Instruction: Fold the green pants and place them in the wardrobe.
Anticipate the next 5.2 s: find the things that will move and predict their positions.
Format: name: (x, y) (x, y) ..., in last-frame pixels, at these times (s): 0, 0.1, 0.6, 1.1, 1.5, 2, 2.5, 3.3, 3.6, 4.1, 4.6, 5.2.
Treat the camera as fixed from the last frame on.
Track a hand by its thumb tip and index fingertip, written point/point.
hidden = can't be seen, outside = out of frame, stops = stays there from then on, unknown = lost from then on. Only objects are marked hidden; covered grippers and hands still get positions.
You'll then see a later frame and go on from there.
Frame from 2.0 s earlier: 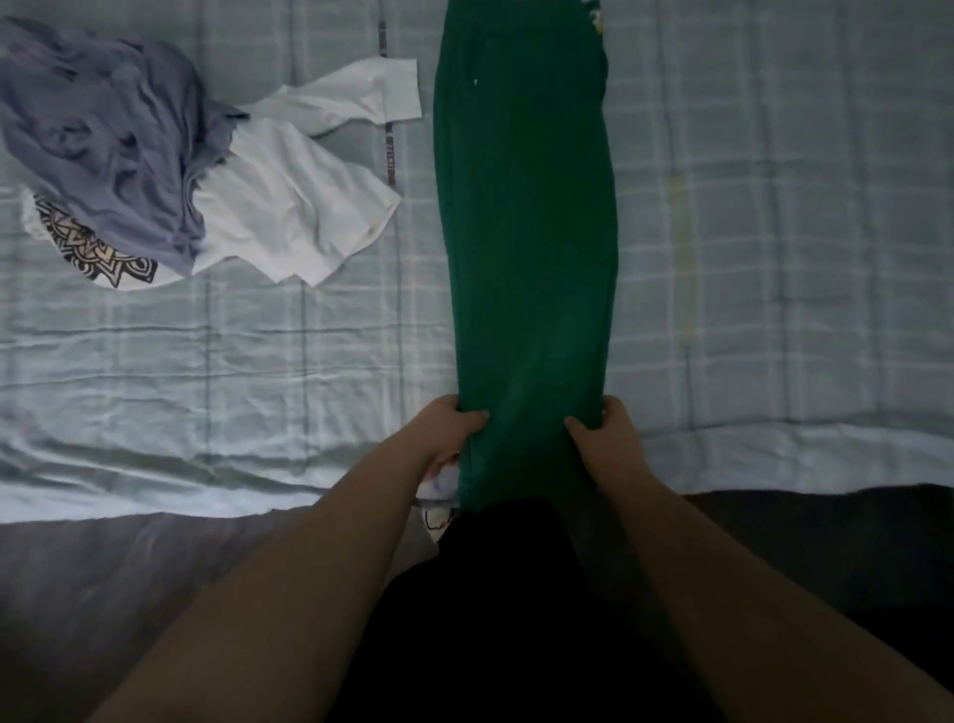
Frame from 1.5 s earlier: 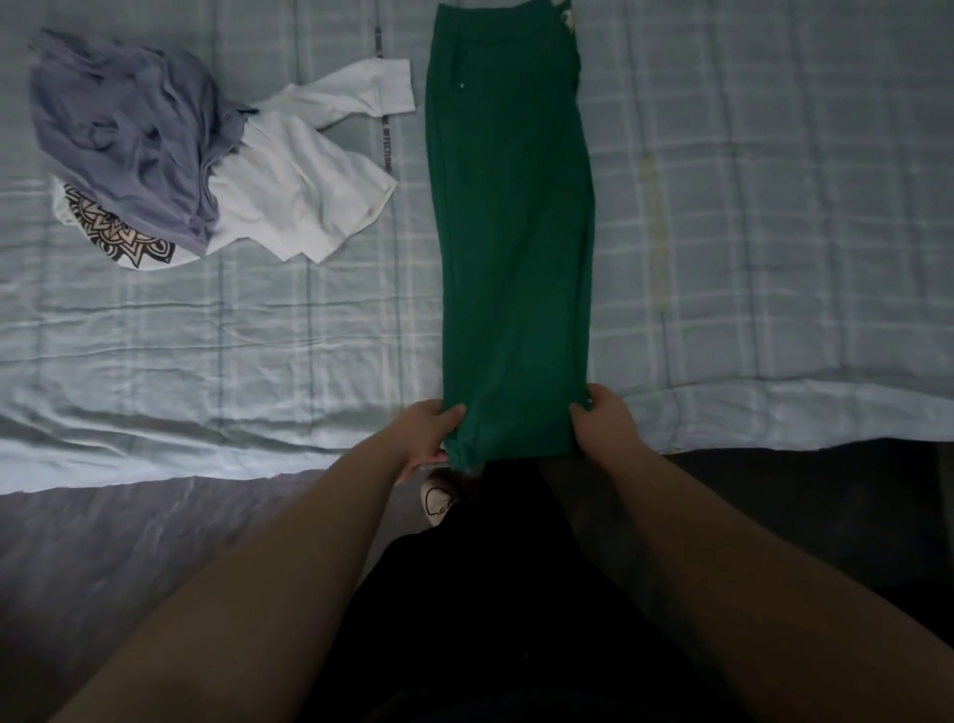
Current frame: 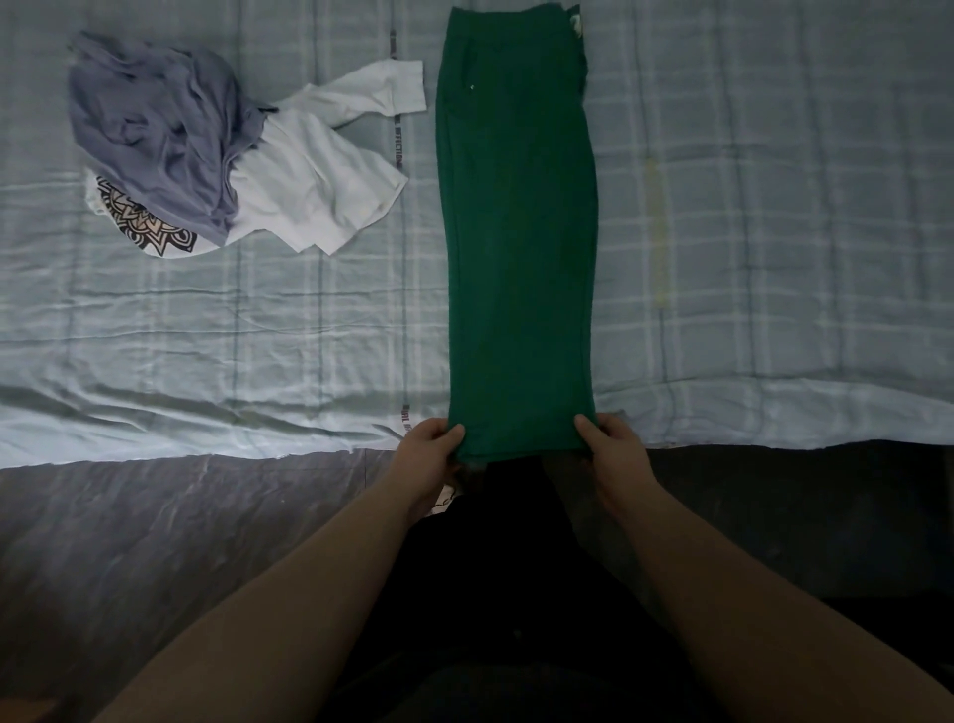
green pants: (519, 231) (518, 235) (504, 239) (516, 96) (516, 137) (517, 142) (519, 166) (515, 150) (515, 148) (513, 150) (509, 285) (509, 260)
left hand: (461, 434)/(470, 435) (458, 436)/(463, 434) (398, 438)/(430, 403) (428, 71)/(437, 53) (456, 36)/(451, 35) (485, 86)/(480, 48) (506, 93)/(492, 57) (495, 225)/(479, 188) (495, 267)/(492, 218) (465, 250)/(490, 206) (452, 393)/(480, 344) (440, 318)/(471, 307)
right hand: (574, 418)/(570, 421) (581, 420)/(585, 428) (635, 415)/(601, 406) (613, 75)/(603, 70) (569, 39)/(570, 34) (544, 70)/(545, 48) (535, 89)/(549, 55) (520, 220)/(533, 185) (535, 267)/(536, 216) (563, 258)/(543, 212) (559, 390)/(549, 360) (586, 331)/(568, 310)

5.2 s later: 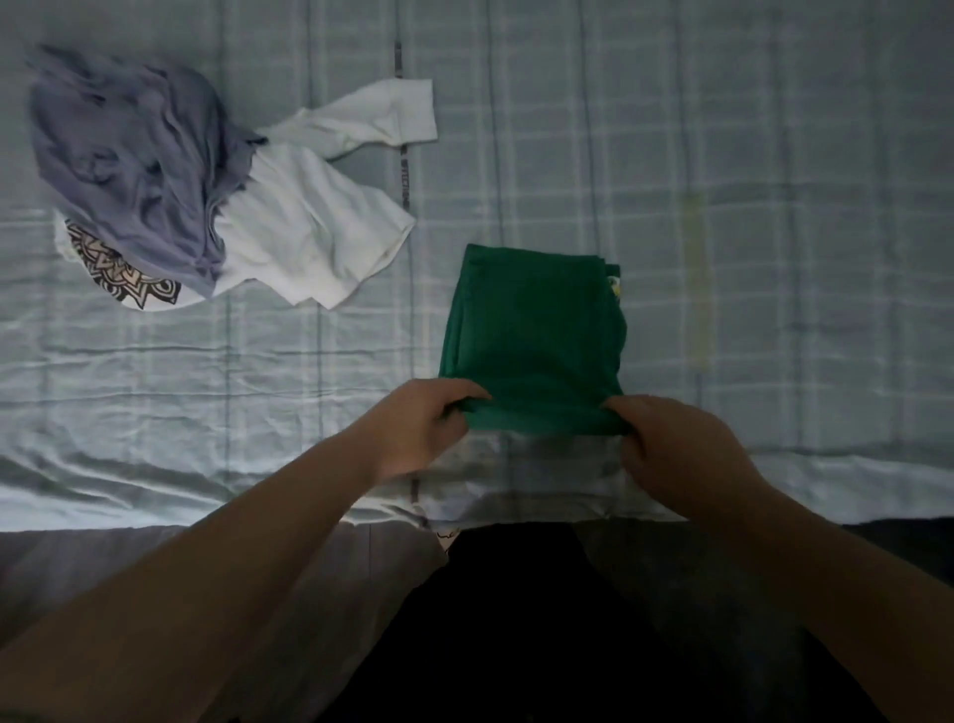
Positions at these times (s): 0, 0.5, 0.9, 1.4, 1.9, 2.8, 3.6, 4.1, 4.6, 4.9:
green pants: (535, 343) (541, 309) (544, 301) (543, 307) (545, 312) outside hidden hidden hidden outside
left hand: (456, 412)/(490, 397) (466, 250)/(455, 231) (512, 322)/(508, 272) (511, 315)/(505, 268) (483, 288)/(462, 296) outside unknown
right hand: (623, 430)/(601, 399) (621, 256)/(618, 256) (565, 306)/(570, 262) (561, 308)/(569, 263) (601, 297)/(619, 300) outside unknown

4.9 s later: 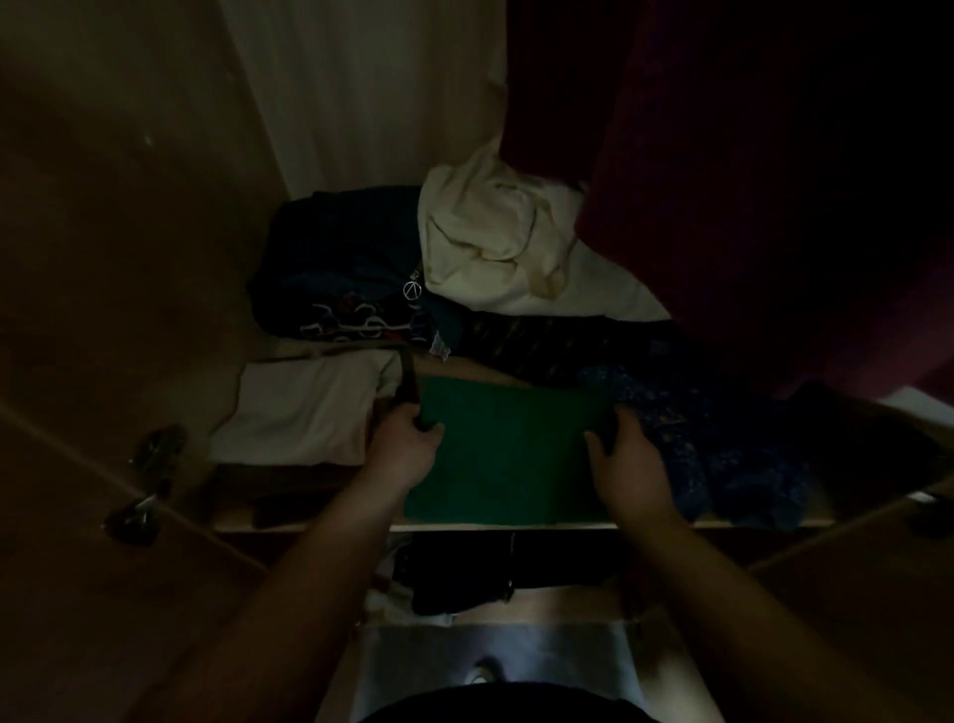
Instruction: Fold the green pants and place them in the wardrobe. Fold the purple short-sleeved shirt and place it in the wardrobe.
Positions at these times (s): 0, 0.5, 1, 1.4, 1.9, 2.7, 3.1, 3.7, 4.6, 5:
left hand: (443, 421)/(432, 415) (505, 471)/(500, 436) (521, 460)/(518, 410) outside unknown
right hand: (587, 434)/(609, 412) (525, 466)/(531, 432) (560, 469)/(564, 423) outside unknown

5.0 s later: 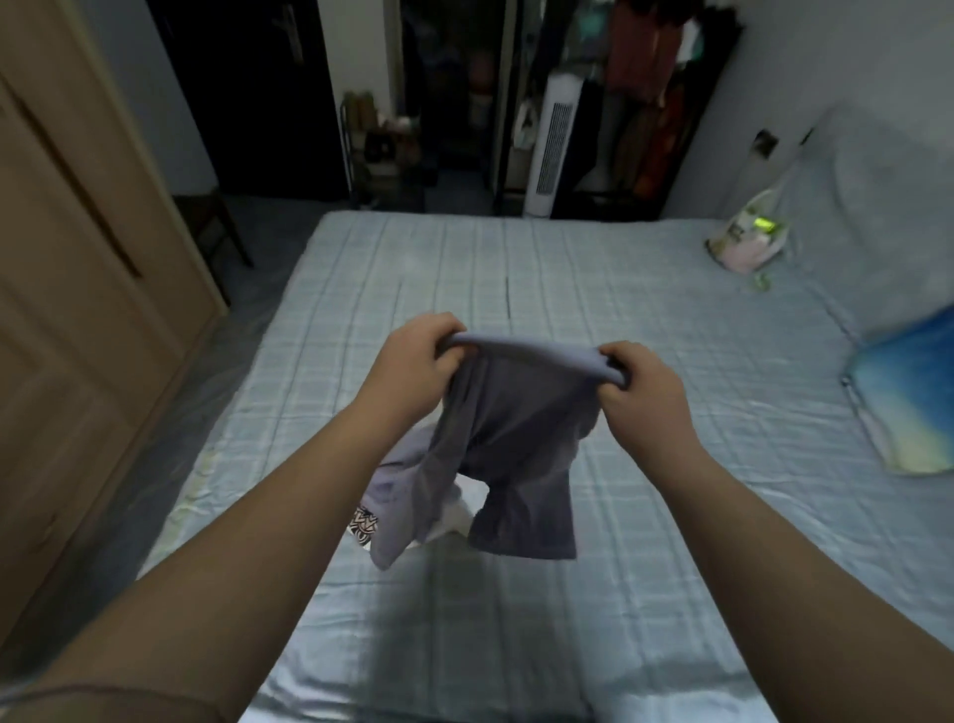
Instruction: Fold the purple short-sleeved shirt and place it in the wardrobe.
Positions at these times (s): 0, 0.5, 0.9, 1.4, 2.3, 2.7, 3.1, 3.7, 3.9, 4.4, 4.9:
purple short-sleeved polo shirt: (492, 440) (775, 578) (895, 648) (864, 661) (798, 569) (835, 646) outside outside (843, 713) (760, 621) (686, 510)
left hand: (459, 351)/(463, 352) (760, 356)/(759, 356) (928, 468)/(890, 375) outside outside (840, 390)/(789, 379) (824, 416)/(828, 410) (684, 399)/(666, 409) (644, 408)/(646, 420) (593, 384)/(588, 390) (562, 378)/(565, 381)
right hand: (609, 387)/(591, 363) outside/(951, 426) outside outside (800, 538)/(779, 528) outside outside outside outside outside/(945, 423) (750, 390)/(748, 393)

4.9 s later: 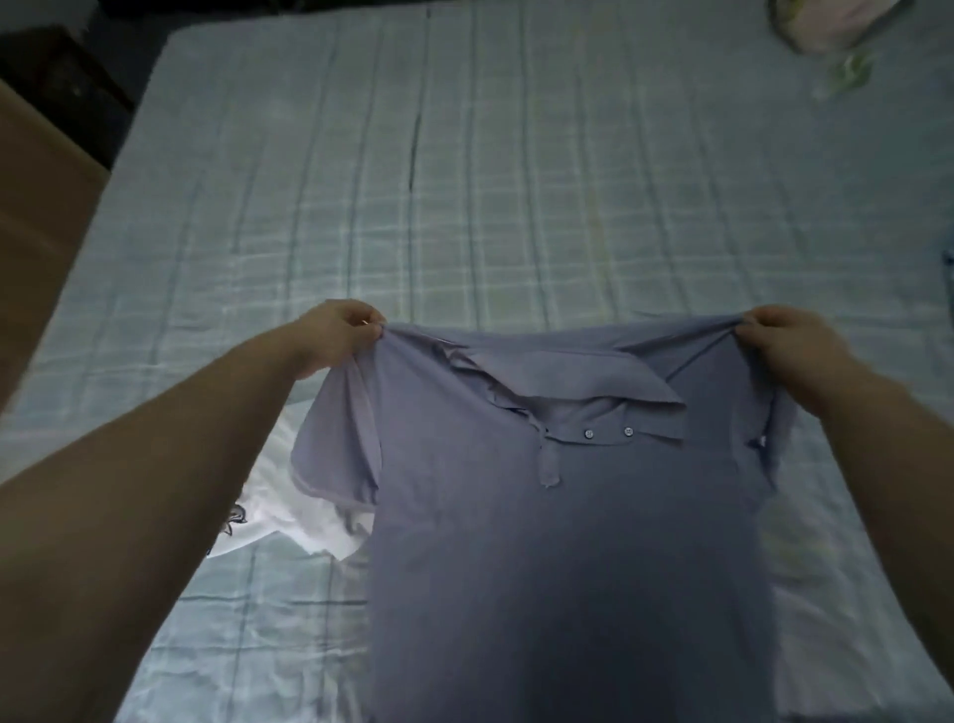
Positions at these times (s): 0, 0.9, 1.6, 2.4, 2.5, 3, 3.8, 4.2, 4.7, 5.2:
purple short-sleeved polo shirt: (566, 552) (546, 427) (547, 427) (545, 436) (545, 436) (551, 438) (551, 438) (530, 432) (503, 427) (547, 435)
left hand: (377, 334)/(381, 338) (458, 319)/(455, 306) (477, 309)/(482, 300) (473, 355)/(479, 336) (459, 358)/(476, 339) (508, 336)/(486, 315) (412, 371)/(406, 352) (344, 386)/(340, 393) (334, 362)/(333, 371) (464, 372)/(460, 372)
right hand: (733, 334)/(726, 339) (627, 313)/(625, 295) (619, 325)/(600, 313) (621, 333)/(602, 322) (623, 337)/(604, 326) (569, 334)/(578, 317) (495, 354)/(499, 323) (403, 395)/(415, 366) (402, 395)/(410, 362) (493, 383)/(496, 348)

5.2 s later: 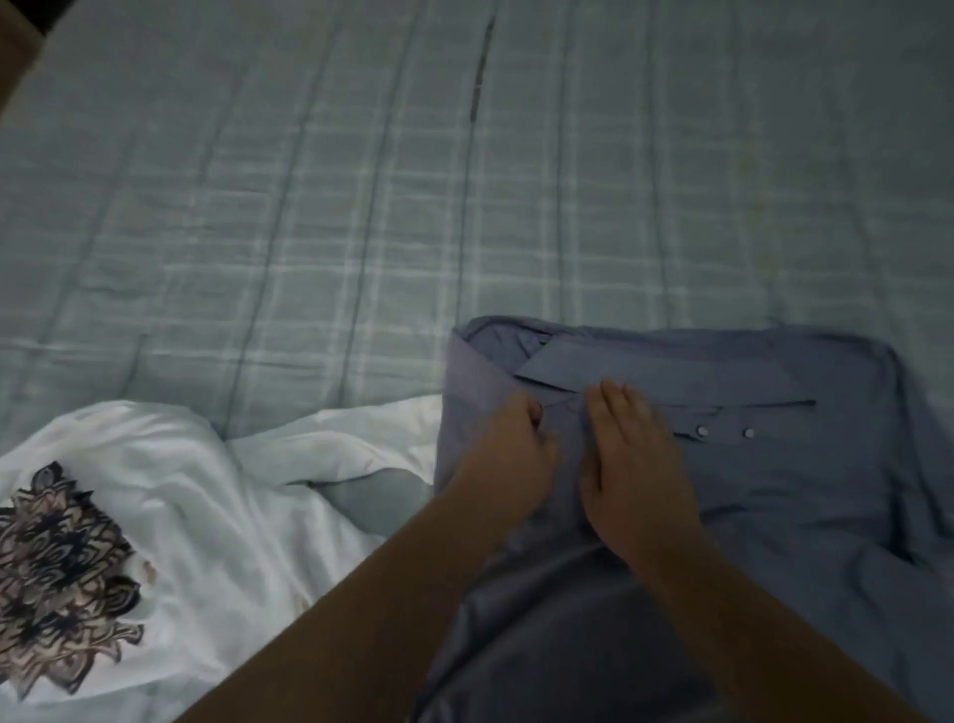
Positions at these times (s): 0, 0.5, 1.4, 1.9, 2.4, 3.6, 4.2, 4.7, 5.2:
purple short-sleeved polo shirt: (678, 559) (693, 570) (680, 616) (669, 596) (688, 578) (612, 566) (593, 576) (593, 576) (635, 549)
left hand: (547, 431)/(542, 431) (571, 462)/(569, 434) (708, 522)/(683, 467) (943, 565)/(925, 538) outside (767, 518)/(758, 498) (771, 482)/(764, 423) (793, 516)/(747, 450) outside
right hand: (592, 454)/(599, 392) (614, 463)/(613, 408) (785, 502)/(778, 450) outside outside (850, 385)/(817, 413) (843, 502)/(826, 467) (845, 607)/(829, 532) outside

